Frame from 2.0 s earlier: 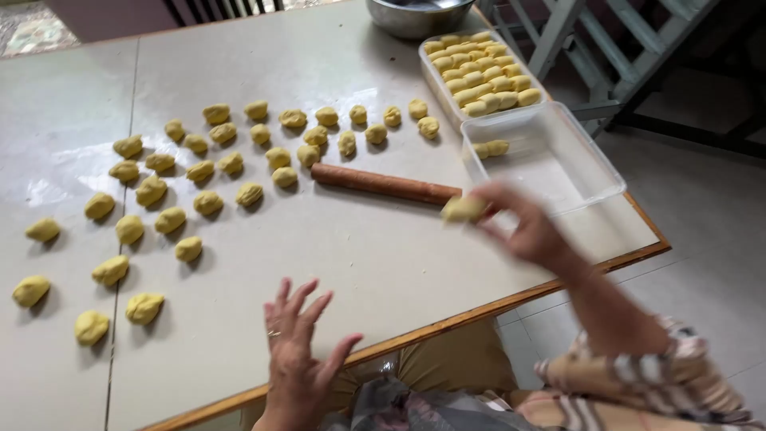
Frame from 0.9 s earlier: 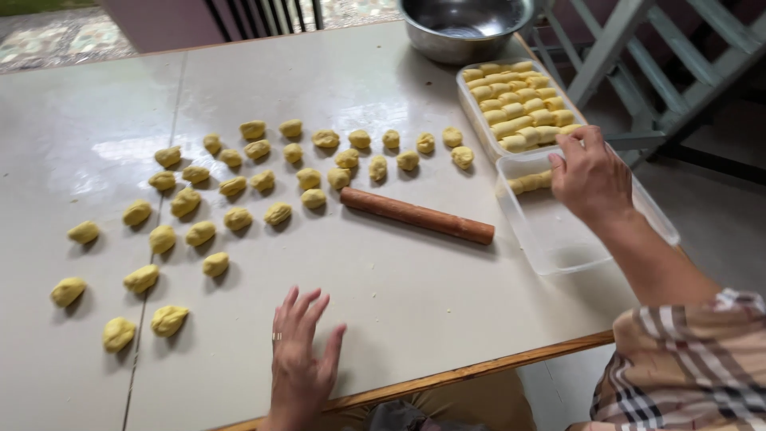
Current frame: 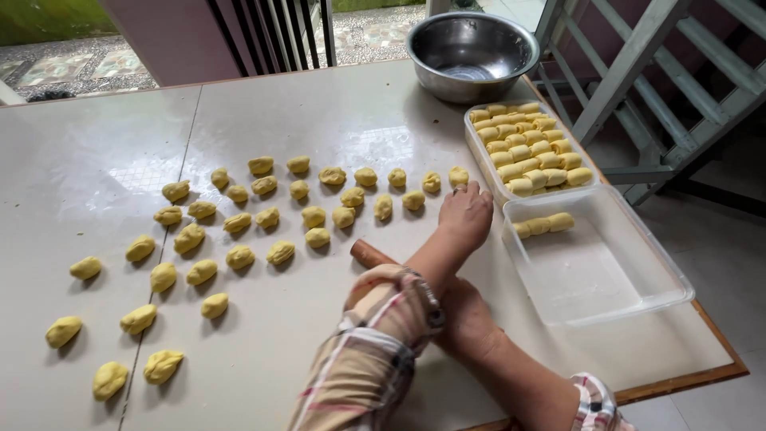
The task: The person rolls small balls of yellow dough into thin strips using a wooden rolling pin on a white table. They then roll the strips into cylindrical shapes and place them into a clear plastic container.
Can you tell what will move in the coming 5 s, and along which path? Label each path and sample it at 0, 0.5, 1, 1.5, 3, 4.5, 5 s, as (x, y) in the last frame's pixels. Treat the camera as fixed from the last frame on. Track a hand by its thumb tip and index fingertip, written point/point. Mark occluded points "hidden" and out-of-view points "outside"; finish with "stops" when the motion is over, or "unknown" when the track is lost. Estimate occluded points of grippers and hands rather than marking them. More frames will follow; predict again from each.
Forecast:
wooden rolling pin: (421, 285) (434, 286) (433, 323) (443, 329) (395, 328) (392, 291) (389, 276)
yellow dough piece: (466, 202) (466, 202) (466, 202) (367, 336) (361, 345) (361, 339) (352, 333)
left hand: (483, 212)/(481, 205) (444, 202)/(455, 185) (383, 369)/(327, 316) (396, 388)/(372, 339) (334, 313)/(310, 277) (342, 269)/(321, 242) (287, 261)/(266, 221)
right hand: (415, 304)/(425, 295) (429, 301)/(426, 269) (419, 335)/(408, 291) (435, 339)/(426, 301) (366, 335)/(360, 304) (354, 283)/(355, 257) (375, 289)/(372, 261)

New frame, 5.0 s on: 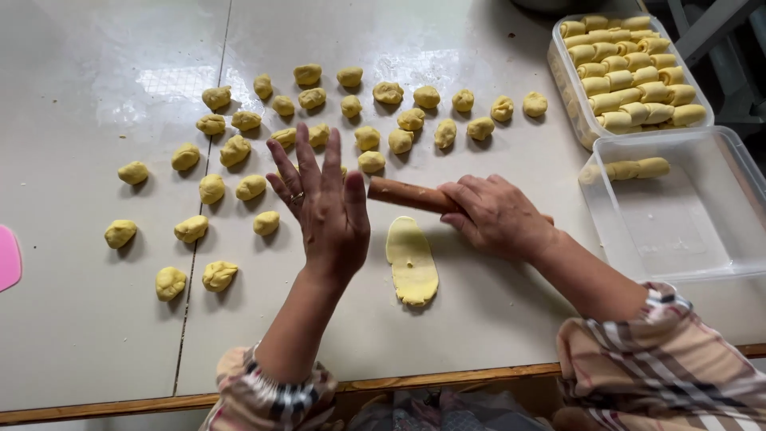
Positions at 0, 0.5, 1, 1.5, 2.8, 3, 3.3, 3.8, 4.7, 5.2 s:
wooden rolling pin: (461, 205) (445, 275) (449, 305) (449, 302) (449, 275) (442, 274) (440, 259) (436, 248) (442, 240) (467, 223)
yellow dough piece: (412, 261) (412, 261) (410, 270) (414, 269) (411, 289) (411, 286) stops
left hand: (361, 177)/(333, 131) (410, 242)/(392, 211) (421, 348)/(395, 283) (395, 251)/(369, 223) (389, 303)/(361, 239) (398, 279)/(376, 236) (396, 248)/(372, 217) (390, 274)/(361, 221) (424, 298)/(415, 233) (444, 289)/(398, 234)
right hand: (440, 218)/(438, 188) (426, 252)/(423, 232) (425, 327)/(426, 278) (418, 257)/(418, 222) (416, 291)/(424, 261) (418, 292)/(419, 250) (416, 258)/(414, 223) (446, 261)/(434, 234) (443, 256)/(447, 234) (476, 240)/(473, 212)

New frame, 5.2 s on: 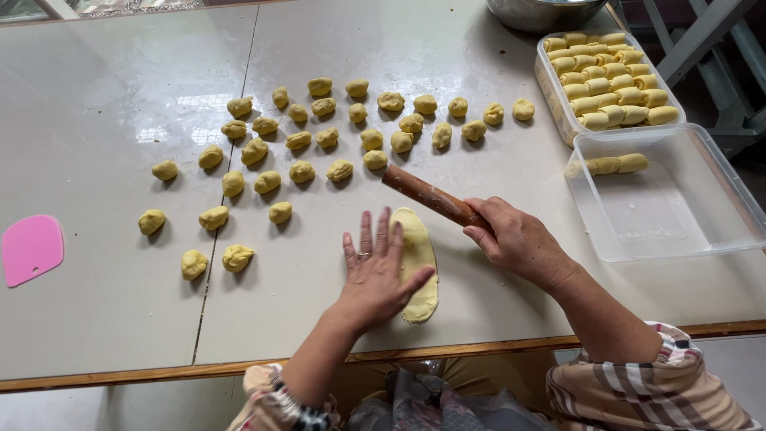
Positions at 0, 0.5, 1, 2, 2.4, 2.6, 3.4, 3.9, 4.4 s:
wooden rolling pin: (461, 212) (430, 251) (426, 240) (417, 211) (417, 198) (416, 196) (420, 270) (425, 276) (426, 294)
left hand: (440, 269)/(398, 225) (396, 245)/(382, 212) (381, 217)/(363, 180) (411, 192)/(384, 151) (403, 187)/(378, 153) (377, 170)/(353, 132) (410, 287)/(386, 243) (399, 250)/(379, 222) (393, 264)/(380, 233)
right hand: (468, 227)/(466, 203) (435, 261)/(415, 237) (416, 229)/(410, 205) (417, 210)/(407, 184) (406, 194)/(405, 165) (409, 204)/(415, 175) (429, 305)/(415, 269) (410, 253)/(408, 227) (426, 274)/(419, 237)

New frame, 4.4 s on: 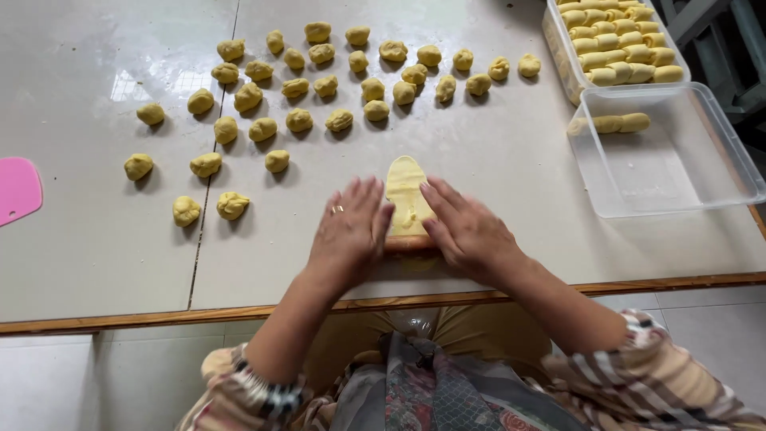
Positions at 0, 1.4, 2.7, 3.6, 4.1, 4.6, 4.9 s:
wooden rolling pin: (426, 243) (426, 213) (436, 287) (420, 237) (424, 235) (424, 229) (431, 221)
left hand: (395, 212)/(381, 184) (399, 214)/(376, 179) (397, 334)/(370, 273) (398, 239)/(424, 219) (413, 237)/(428, 222) (435, 248)/(425, 212) (452, 247)/(400, 213)
right hand: (428, 222)/(421, 187) (422, 194)/(418, 178) (450, 296)/(427, 274) (436, 278)/(434, 230) (436, 282)/(436, 220) (443, 264)/(442, 221) (449, 266)/(448, 219)

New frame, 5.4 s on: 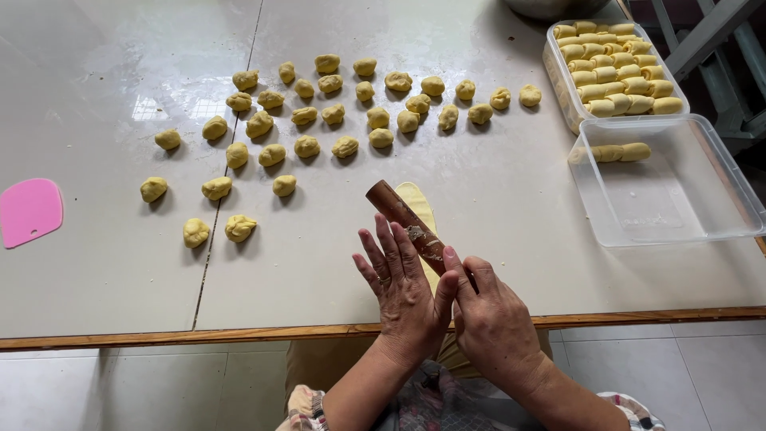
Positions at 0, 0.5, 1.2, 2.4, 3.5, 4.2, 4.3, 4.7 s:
wooden rolling pin: (433, 253) (461, 244) (461, 237) (500, 197) stops
yellow dough piece: (418, 245) (418, 245) (418, 245) (414, 243) (417, 254) (416, 271) stops
left hand: (454, 274)/(394, 226) (430, 290)/(409, 234) (447, 317)/(404, 249) (390, 202)/(393, 162) (406, 242)/(408, 207) (416, 261)/(403, 216) (411, 280)/(402, 233) (418, 286)/(405, 229)
right hand: (457, 294)/(449, 247) (484, 283)/(474, 234) (478, 266)/(471, 225) (421, 189)/(401, 175) (432, 215)/(417, 195) (408, 249)/(400, 214) (422, 261)/(406, 228) (409, 262)/(402, 225)

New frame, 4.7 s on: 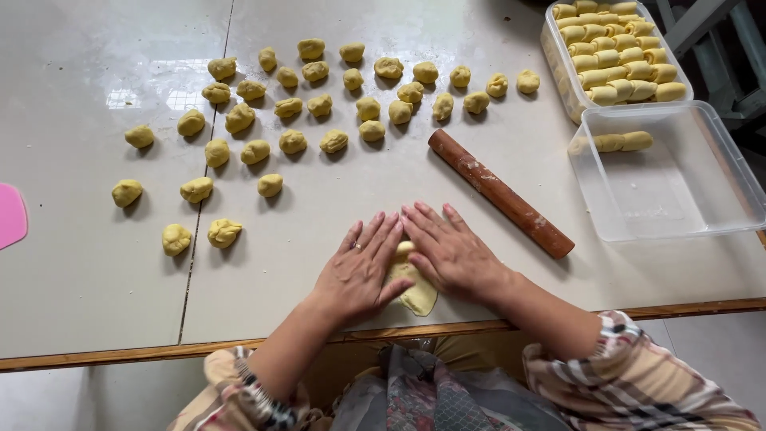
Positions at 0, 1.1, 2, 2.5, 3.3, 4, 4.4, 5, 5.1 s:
wooden rolling pin: (500, 193) (500, 193) (500, 193) (486, 231) (469, 228) (460, 212) (459, 200) (454, 186) (453, 182)
yellow dough piece: (412, 275) (414, 305) (420, 239) (420, 239) (419, 233) (420, 226) stops
left hand: (416, 286)/(401, 226) (419, 374)/(404, 283) (390, 283)/(368, 241) (437, 274)/(411, 245) (403, 214)/(384, 190) (416, 208)/(397, 169) (400, 192)/(383, 153) (398, 173)/(381, 136) (397, 175)/(383, 137)
right hand: (406, 261)/(398, 222) (430, 316)/(414, 274) (467, 198)/(485, 169) (479, 240)/(451, 210) (431, 221)/(424, 194) (433, 224)/(420, 197) (430, 226)/(420, 191) (422, 180)/(412, 158) (420, 188)/(413, 150)

